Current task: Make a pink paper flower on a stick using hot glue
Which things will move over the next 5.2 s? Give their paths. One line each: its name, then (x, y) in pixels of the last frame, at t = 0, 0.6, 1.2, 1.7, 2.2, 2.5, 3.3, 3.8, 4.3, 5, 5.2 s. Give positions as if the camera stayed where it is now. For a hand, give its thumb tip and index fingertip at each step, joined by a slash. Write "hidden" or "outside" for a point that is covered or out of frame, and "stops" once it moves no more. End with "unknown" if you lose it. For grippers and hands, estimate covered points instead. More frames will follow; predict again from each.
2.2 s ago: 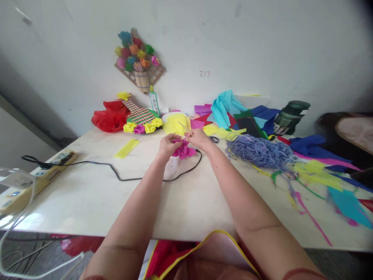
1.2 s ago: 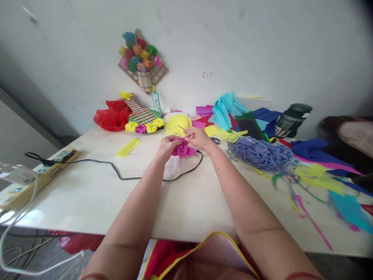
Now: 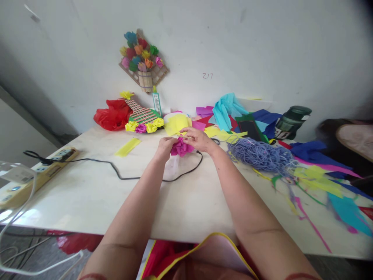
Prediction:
left hand: (179, 140)/(179, 142) (182, 142)/(178, 136) (182, 145)/(182, 141) (184, 143)/(183, 143) (185, 143)/(184, 144) (185, 144)/(185, 144) (182, 140)/(179, 143) (181, 141)/(179, 143) (181, 142)/(179, 144) (181, 144)/(181, 146) (181, 145)/(181, 146)
right hand: (184, 141)/(185, 144) (184, 139)/(183, 141) (184, 139)/(185, 143) (184, 139)/(184, 142) (185, 141)/(184, 143) (186, 142)/(188, 144) (188, 138)/(189, 141) (186, 138)/(189, 142) (185, 134)/(187, 138) (186, 142)/(181, 137) (185, 142)/(180, 139)

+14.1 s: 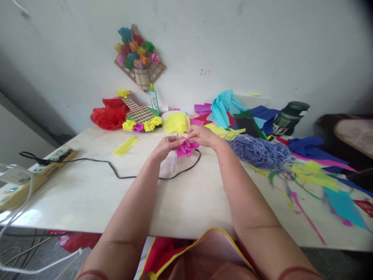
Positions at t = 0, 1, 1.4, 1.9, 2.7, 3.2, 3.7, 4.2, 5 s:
pink paper flower: (186, 148) (183, 148) (183, 148) (183, 147) (184, 148) (181, 151) (182, 149) (181, 147) (178, 148)
thin wooden stick: (188, 137) (182, 138) (182, 139) (187, 138) hidden hidden hidden hidden (200, 126)
left hand: (185, 141)/(184, 144) (181, 146)/(182, 144) (181, 146)/(181, 144) (183, 146)/(182, 143) (185, 147)/(184, 143) (181, 146)/(180, 145) (182, 146)/(181, 144) (183, 144)/(180, 141) (177, 144)/(176, 142)
right hand: (188, 140)/(186, 141) (186, 142)/(183, 140) (186, 142)/(183, 141) (185, 140)/(183, 141) (185, 141)/(184, 142) (183, 141)/(182, 142) (183, 140)/(184, 140) (182, 139)/(183, 140) (179, 139)/(179, 142)

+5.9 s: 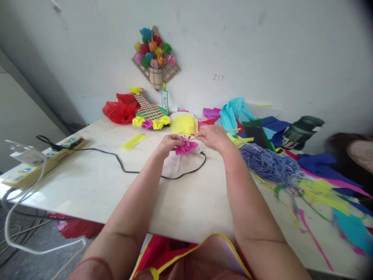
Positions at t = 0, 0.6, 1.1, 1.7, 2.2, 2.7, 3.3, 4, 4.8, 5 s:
pink paper flower: (186, 146) (184, 143) (183, 138) (181, 136) (178, 133) (177, 134) (178, 136) stops
thin wooden stick: (216, 134) (223, 133) (220, 152) (230, 160) stops
white hot glue gun: (186, 154) (186, 154) (186, 154) (189, 148) (196, 142) (214, 120) (205, 124) (202, 126) stops
left hand: (186, 143)/(183, 142) (184, 140)/(180, 139) (181, 136)/(177, 135) (180, 135)/(175, 133) (177, 131)/(172, 131) (176, 132)/(170, 131) (179, 132)/(174, 131) stops
right hand: (197, 136)/(197, 138) (208, 132)/(205, 133) (215, 149)/(212, 149) (196, 152)/(191, 144) (199, 144)/(199, 141) (199, 131)/(205, 135) (193, 135)/(198, 137) (192, 136)/(195, 136) stops

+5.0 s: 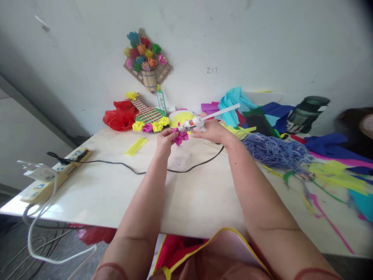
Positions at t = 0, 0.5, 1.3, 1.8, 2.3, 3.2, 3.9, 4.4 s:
pink paper flower: (180, 136) (180, 136) (168, 128) (176, 129) (179, 131) (182, 138) (186, 139) (187, 139)
thin wooden stick: (231, 154) (231, 154) (231, 154) (231, 154) (219, 148) (214, 127) (216, 129) (217, 129)
white hot glue gun: (195, 124) (197, 123) (198, 131) (183, 149) (187, 151) stops
left hand: (180, 132)/(175, 132) (179, 132)/(174, 133) (167, 127)/(161, 128) (174, 129)/(168, 129) (179, 131)/(173, 130) (183, 135)/(179, 134) (187, 138)/(183, 136) (187, 139)/(184, 136)
right hand: (192, 135)/(193, 132) (192, 135)/(195, 133) (197, 138)/(198, 135) (186, 154)/(186, 147) (215, 145)/(212, 144) (204, 126)/(204, 128) (198, 130)/(199, 131) (197, 131)/(199, 132)

